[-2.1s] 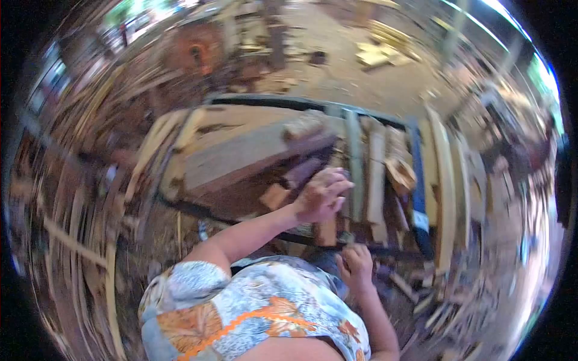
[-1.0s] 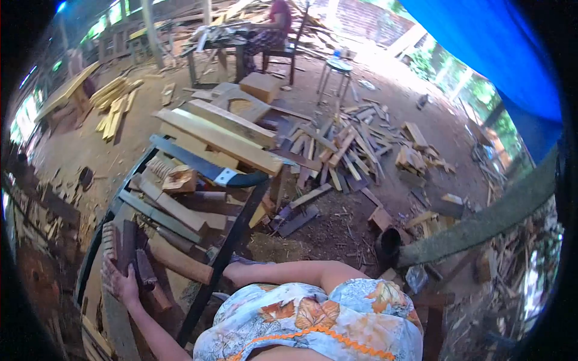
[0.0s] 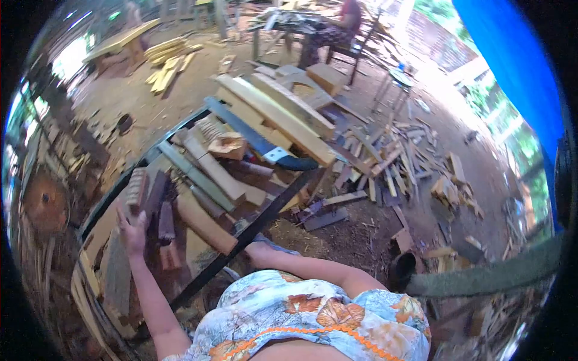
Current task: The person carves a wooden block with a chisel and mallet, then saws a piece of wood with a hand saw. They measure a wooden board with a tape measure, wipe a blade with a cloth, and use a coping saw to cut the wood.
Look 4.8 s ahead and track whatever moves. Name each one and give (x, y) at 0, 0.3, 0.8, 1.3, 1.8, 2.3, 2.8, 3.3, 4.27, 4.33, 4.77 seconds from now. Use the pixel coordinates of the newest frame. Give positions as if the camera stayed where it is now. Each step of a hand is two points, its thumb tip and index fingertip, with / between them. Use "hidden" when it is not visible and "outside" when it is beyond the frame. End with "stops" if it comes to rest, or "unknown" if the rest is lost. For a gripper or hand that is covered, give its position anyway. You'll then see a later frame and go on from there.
long wooden-handled billhook knife: (97, 318) (97, 318) (97, 318) (94, 330) (83, 334) (82, 234) (176, 164) (224, 140) (376, 208) (371, 209) (346, 159)
left hand: (141, 214)/(118, 200) (95, 292)/(80, 291) (131, 342)/(122, 343) (137, 350)/(133, 353) (129, 344)/(130, 351) (147, 300)/(146, 300) (207, 257)/(193, 245) (274, 197)/(266, 183) (193, 176)/(191, 166) (180, 180)/(178, 170) (110, 251)/(107, 244)
right hand: (250, 263)/(247, 255) (254, 266)/(242, 259) (227, 200)/(217, 178) (237, 277)/(226, 270) (225, 284)/(220, 280) (188, 323)/(161, 303) (225, 259)/(222, 241) (277, 250)/(281, 237) (356, 248)/(363, 244) (351, 251)/(357, 248) (365, 172)/(364, 168)

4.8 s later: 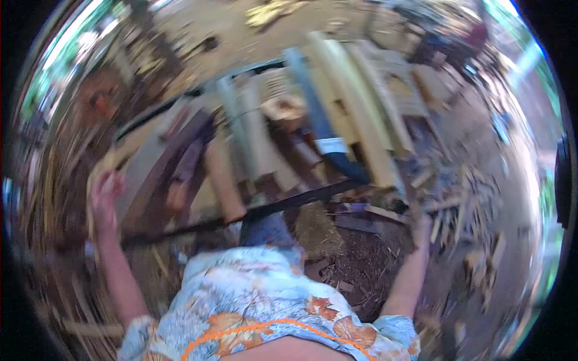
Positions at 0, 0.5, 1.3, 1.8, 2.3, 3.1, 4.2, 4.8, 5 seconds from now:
thin saw with cloth-wrapped handle: hidden hidden hidden hidden hidden (315, 64) (144, 163) (164, 162) (206, 179)
left hand: (110, 179)/(112, 170) (104, 231)/(104, 226) (112, 246)/(102, 244) (146, 290)/(141, 290) (142, 282)/(138, 282) (118, 279)/(115, 278) (138, 185)/(140, 183) (120, 153)/(114, 141) (146, 123)/(142, 116)
right hand: (417, 213)/(418, 206) (387, 230)/(384, 233) (400, 243)/(404, 244) (406, 244)/(408, 246) (426, 122)/(430, 121) (319, 74)/(325, 73) (185, 144)/(190, 121) (208, 186)/(207, 178) (210, 190)/(210, 187)

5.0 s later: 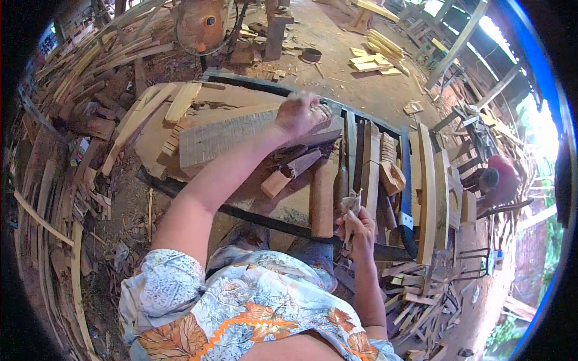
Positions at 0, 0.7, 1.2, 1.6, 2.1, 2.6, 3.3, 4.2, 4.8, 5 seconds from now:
thin saw with cloth-wrapped handle: (350, 200) (360, 140) (336, 133) (328, 131) (330, 150) (325, 120) (329, 141) (325, 121) (326, 119) (326, 126)
left hand: (321, 112)/(318, 102) (311, 116)/(308, 115) (309, 112)/(304, 110) stops
right hand: (351, 212)/(347, 208) (348, 180)/(345, 179) (335, 161)/(338, 166) (328, 158)/(334, 160) (329, 179)/(334, 183) (326, 146)/(330, 151) (329, 170)/(333, 172) (329, 148)/(333, 154) (328, 149)/(333, 155) (326, 155)/(331, 159)

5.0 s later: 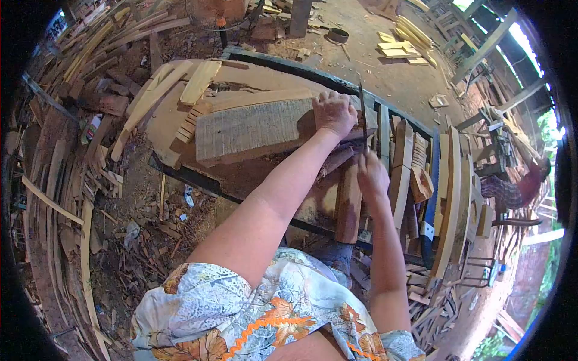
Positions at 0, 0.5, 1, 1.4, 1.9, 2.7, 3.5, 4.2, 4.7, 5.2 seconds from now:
thin saw with cloth-wrapped handle: (364, 125) (363, 124) (361, 127) (361, 132) (363, 143) (357, 104) (362, 141) (361, 151) (362, 157) (361, 151)
right hand: (361, 158)/(365, 162) (362, 155)/(367, 160) (359, 162)/(367, 165) (362, 157)/(364, 162) (363, 172)/(366, 177) (360, 139)/(359, 145) (362, 174)/(363, 176) (362, 179)/(363, 182) (360, 188)/(363, 191) (361, 182)/(363, 185)

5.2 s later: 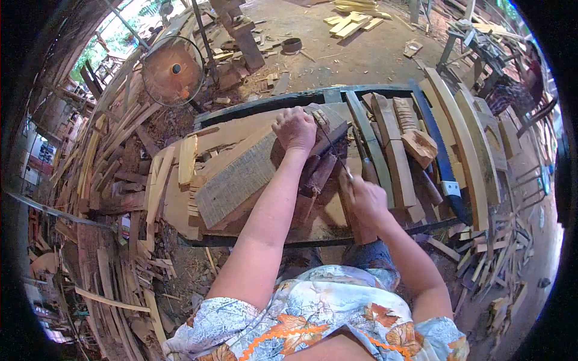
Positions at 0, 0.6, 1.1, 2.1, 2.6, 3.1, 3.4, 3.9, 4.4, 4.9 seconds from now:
thin saw with cloth-wrapped handle: (336, 153) (337, 155) (328, 138) (316, 119) (329, 140) (345, 164) (320, 127) (318, 123) (323, 131) (335, 148)
right hand: (349, 183)/(355, 183) (351, 185)/(354, 184) (342, 171)/(349, 173) (332, 150)/(337, 152) (344, 168)/(349, 170) (358, 195)/(366, 196) (337, 158)/(342, 159) (334, 153)/(340, 156) (339, 159)/(344, 161) (347, 176)/(354, 178)

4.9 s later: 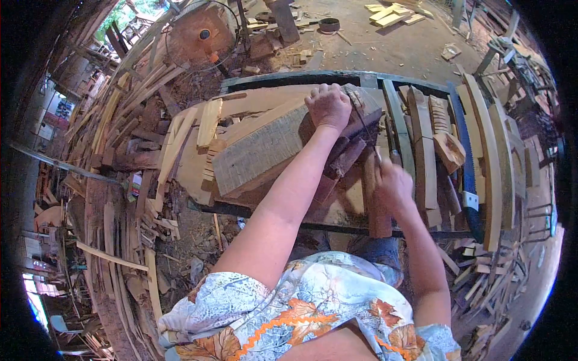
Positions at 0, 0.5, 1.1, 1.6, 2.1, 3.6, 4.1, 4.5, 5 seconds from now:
thin saw with cloth-wrapped handle: (368, 134) (375, 152) (374, 148) (373, 150) (364, 108) (375, 138) (375, 139) (355, 95) (353, 90)
right hand: (375, 165)/(381, 168) (384, 188)/(389, 187) (383, 179)/(387, 178) (382, 184)/(387, 186) (377, 141)/(382, 145) (384, 169)/(388, 170) (382, 171)/(387, 174) (369, 128)/(372, 131) (366, 123)/(371, 129)

